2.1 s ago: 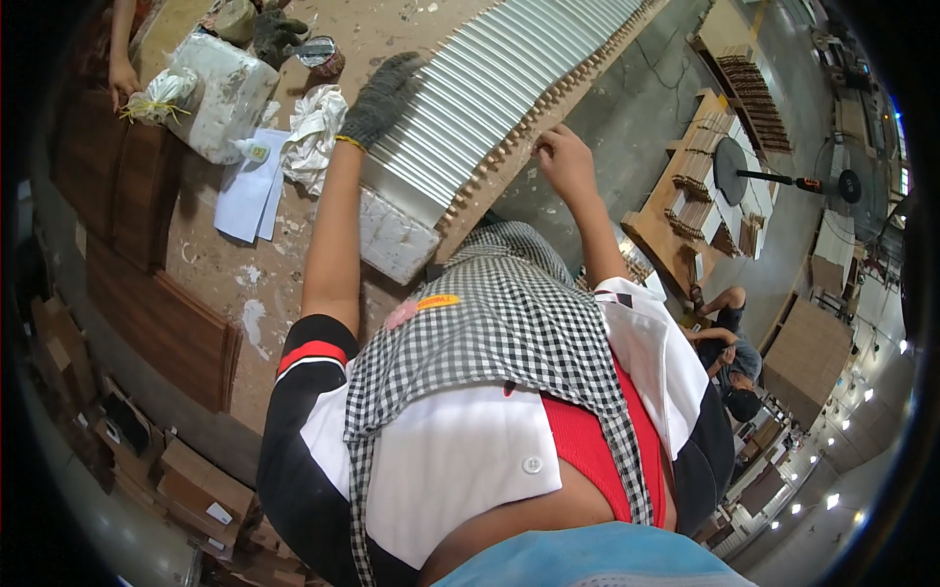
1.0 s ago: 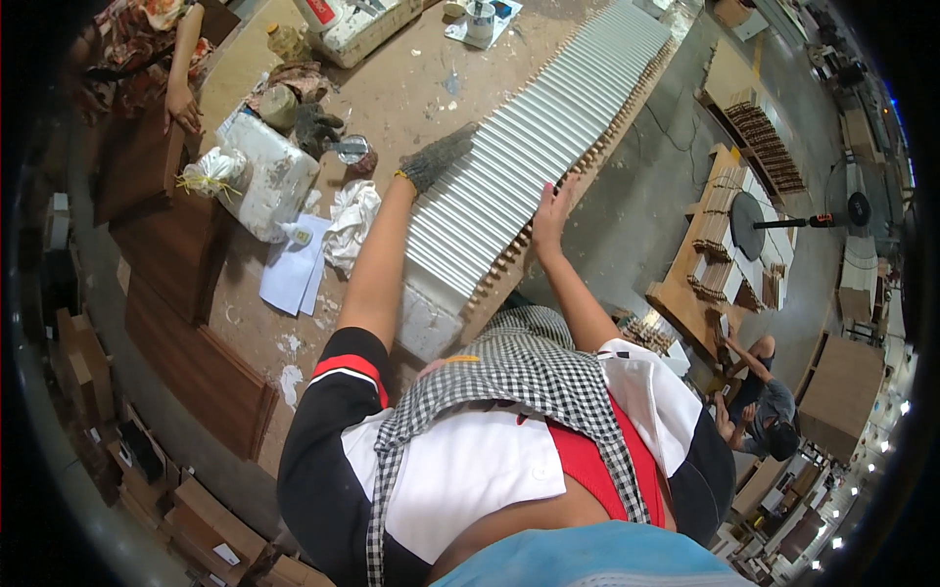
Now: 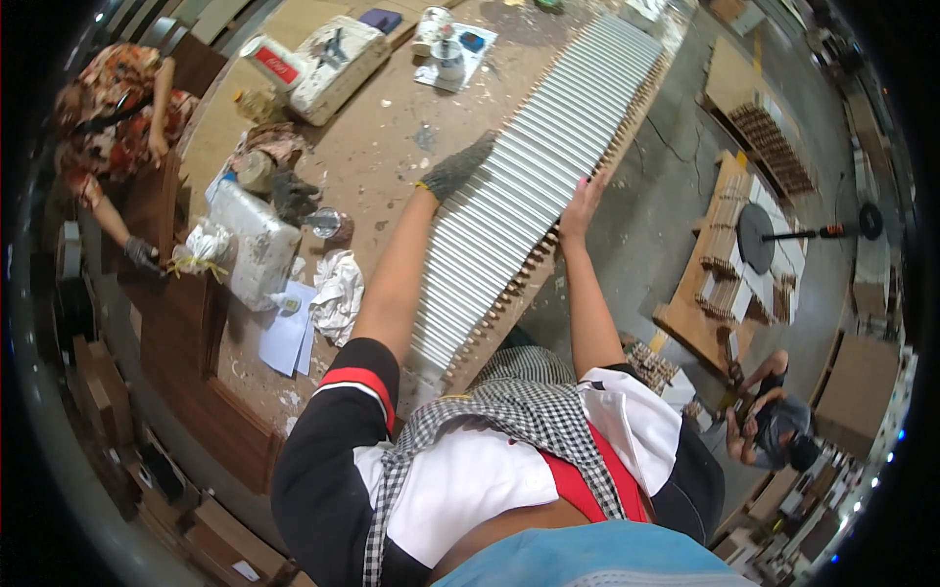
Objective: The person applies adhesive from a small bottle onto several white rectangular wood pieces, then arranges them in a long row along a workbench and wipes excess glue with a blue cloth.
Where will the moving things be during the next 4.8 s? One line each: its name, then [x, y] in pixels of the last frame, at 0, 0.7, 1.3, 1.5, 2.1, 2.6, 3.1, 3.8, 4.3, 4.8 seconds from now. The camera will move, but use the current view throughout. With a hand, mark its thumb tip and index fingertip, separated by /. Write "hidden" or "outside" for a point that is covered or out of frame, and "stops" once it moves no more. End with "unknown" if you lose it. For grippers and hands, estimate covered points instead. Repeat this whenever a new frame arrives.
small glue bottle: [285, 304] [285, 304] [285, 304] [285, 304] [285, 304] [277, 304] [284, 291] [293, 260] [286, 277] [287, 270]
left hand: [487, 155]/[493, 140] [475, 306]/[450, 267] [469, 307]/[444, 270] [466, 312]/[448, 274] [402, 317]/[381, 311] [297, 288]/[285, 310] [293, 281]/[284, 292] [304, 258]/[292, 261] [304, 284]/[298, 286] [378, 245]/[395, 235]
right hand: [583, 180]/[605, 171] [613, 347]/[616, 351] [623, 321]/[623, 330] [654, 291]/[653, 294] [656, 259]/[657, 239] [635, 268]/[637, 248] [639, 292]/[641, 277] [636, 297]/[636, 288] [632, 282]/[628, 275] [614, 247]/[610, 254]

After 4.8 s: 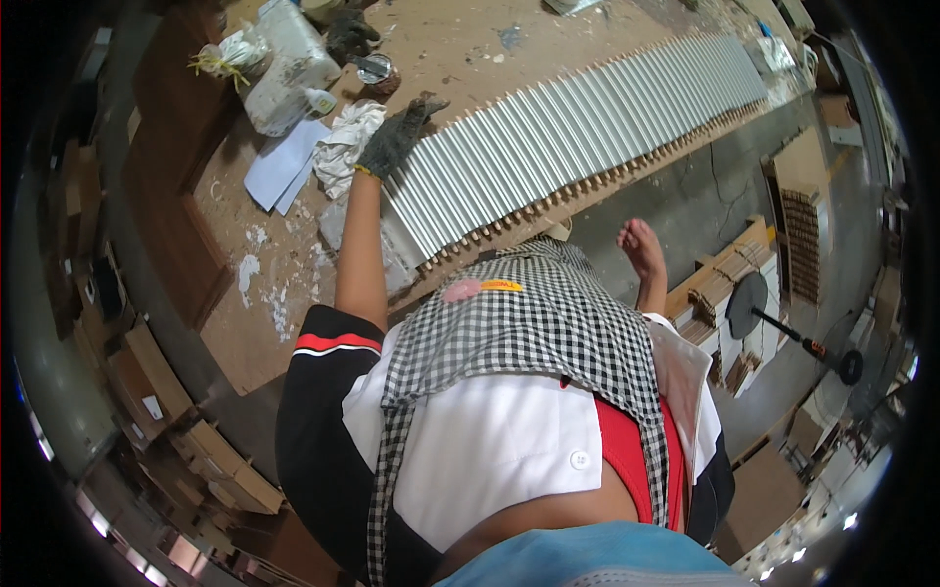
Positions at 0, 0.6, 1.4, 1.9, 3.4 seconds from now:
left hand: [420, 108]/[438, 108] [457, 118]/[459, 112] [577, 125]/[575, 103] [560, 150]/[548, 124] [561, 133]/[528, 112]
right hand: [629, 224]/[622, 228] [572, 240]/[560, 228] [752, 87]/[746, 87] [758, 52]/[765, 53] [589, 74]/[586, 73]

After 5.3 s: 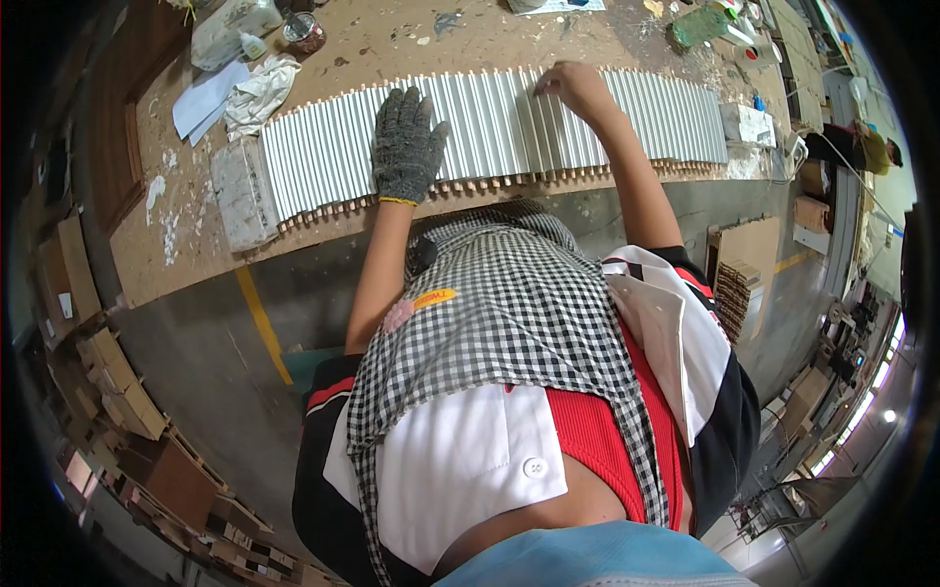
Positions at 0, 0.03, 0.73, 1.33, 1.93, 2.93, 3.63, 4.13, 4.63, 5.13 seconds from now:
small blue pad: outside outside outside outside outside outside [596, 35] [508, 52] [510, 37] [512, 4]
metal scraper blade: [540, 91] [541, 103] [598, 99] [574, 45] [758, 117] [775, 134] stops
left hand: [445, 126]/[424, 100] [444, 126]/[423, 99] [568, 176]/[580, 143] [572, 180]/[586, 147] [587, 174]/[600, 139] [686, 66]/[676, 50] [594, 38]/[579, 13] [517, 70]/[492, 47] [520, 50]/[499, 34] [525, 19]/[504, 1]
right hand: [544, 89]/[539, 90] [551, 103]/[545, 104] [602, 111]/[595, 105] [568, 48]/[564, 45] [753, 120]/[755, 117] [728, 168]/[735, 166] [649, 19]/[642, 9] outside outside outside

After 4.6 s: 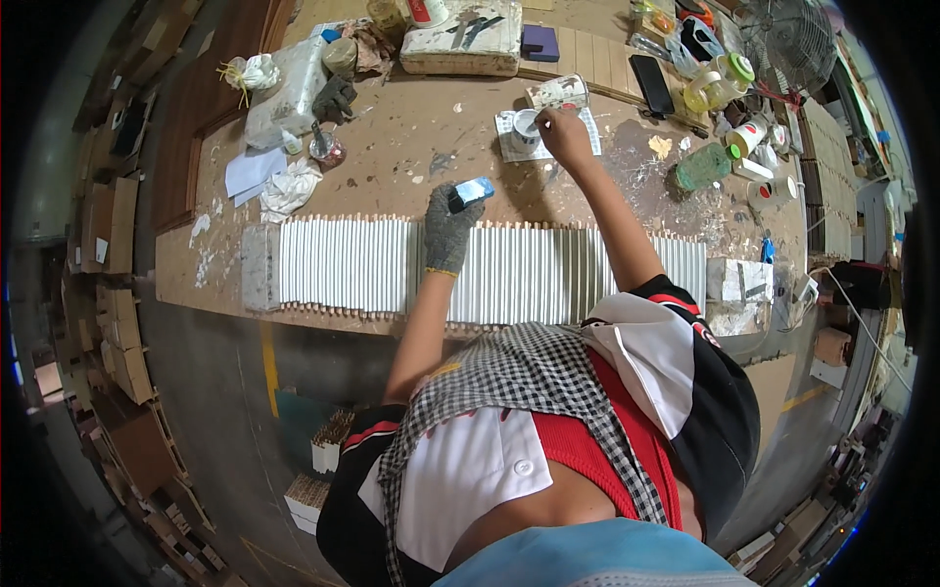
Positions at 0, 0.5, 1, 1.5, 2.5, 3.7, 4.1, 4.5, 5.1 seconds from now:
small blue pad: [472, 192] [489, 154] [503, 136] [493, 147] [485, 155] [501, 214] [591, 127] [585, 129] [291, 218]
thin metal spatula: [535, 125] [563, 130] [554, 138] [530, 143] [518, 158] [517, 228] hidden hidden hidden
left hand: [479, 205]/[466, 187] [499, 168]/[484, 149] [515, 148]/[496, 135] [506, 159]/[488, 147] [495, 169]/[475, 150] [516, 228]/[502, 211] [493, 306]/[471, 257] [388, 370]/[344, 365] [300, 308]/[271, 305]
right hand: [540, 124]/[540, 122] [570, 128]/[573, 129] [565, 147]/[564, 146] [558, 153]/[557, 147] [542, 165]/[543, 166] [515, 225]/[501, 209] [576, 135]/[587, 133] [586, 127]/[582, 132] [294, 216]/[300, 208]

